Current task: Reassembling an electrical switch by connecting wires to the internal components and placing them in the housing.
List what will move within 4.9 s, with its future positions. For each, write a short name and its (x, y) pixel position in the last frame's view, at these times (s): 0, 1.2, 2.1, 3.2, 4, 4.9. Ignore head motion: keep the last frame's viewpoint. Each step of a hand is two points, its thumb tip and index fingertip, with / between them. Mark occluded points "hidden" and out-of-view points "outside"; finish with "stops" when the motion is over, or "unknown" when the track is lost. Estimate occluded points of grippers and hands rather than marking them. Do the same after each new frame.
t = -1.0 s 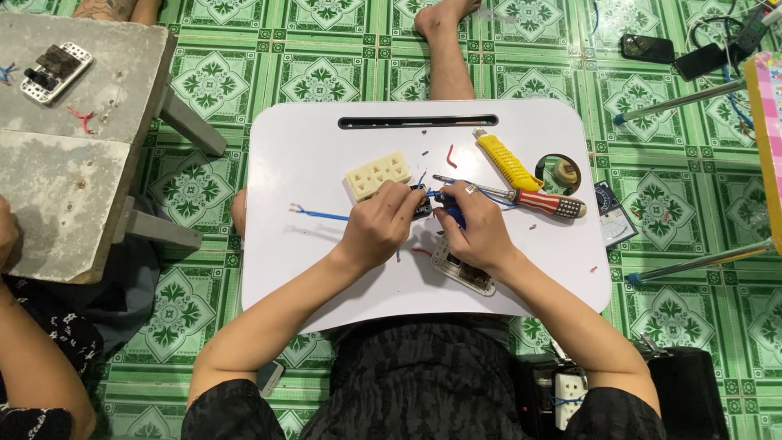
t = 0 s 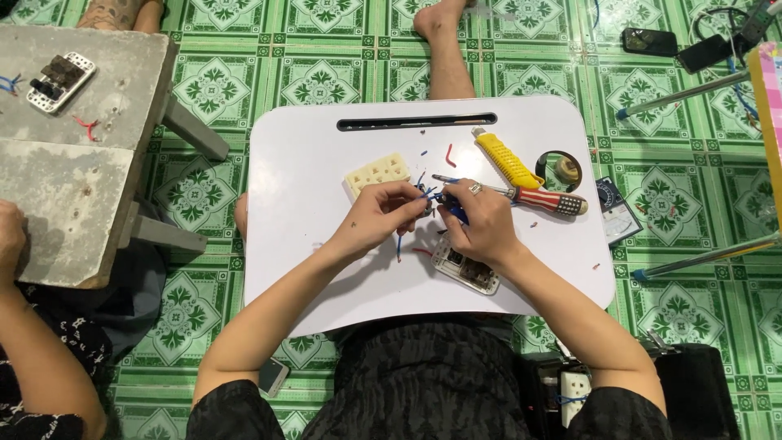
long blue twin wire: (409, 202) (409, 203) (359, 251) (353, 254) (408, 213) (389, 220)
left hand: (424, 202)/(428, 203) (414, 200)/(414, 202) (426, 208)/(432, 206) (424, 223)/(425, 211) (414, 211)/(418, 208) (426, 212)/(419, 205)

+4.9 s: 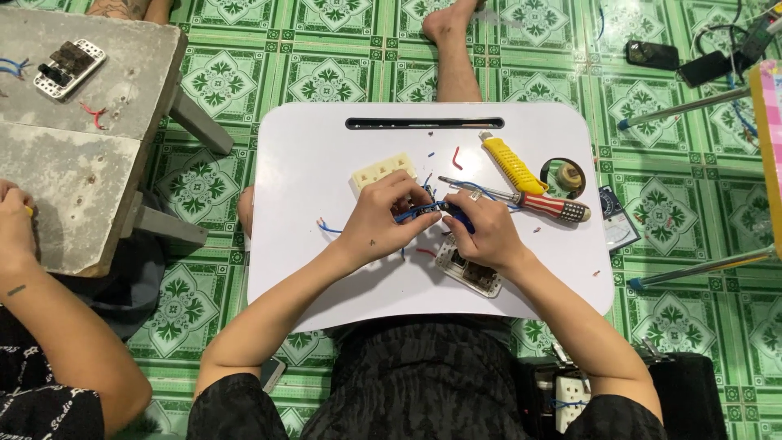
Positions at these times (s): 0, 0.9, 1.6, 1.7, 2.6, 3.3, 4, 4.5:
blue-handled pliers: (456, 214) (445, 216) (454, 213) (466, 200) (480, 200) (476, 182) (486, 196) (466, 192)
long blue twin wire: (398, 219) (355, 195) (338, 188) (339, 188) (355, 182) (338, 181) (386, 156) (375, 173)
left hand: (435, 211)/(429, 204) (438, 210)/(403, 220) (434, 215)/(391, 211) (441, 229)/(401, 217) (433, 185)/(441, 165) (411, 179)/(419, 158) (451, 172)/(461, 167) (435, 195)/(443, 191)
right hand: (445, 217)/(445, 200) (443, 209)/(431, 217) (457, 210)/(447, 221) (465, 221)/(468, 221) (468, 211)/(457, 194) (468, 179)/(468, 160) (474, 201)/(478, 180) (445, 195)/(447, 196)

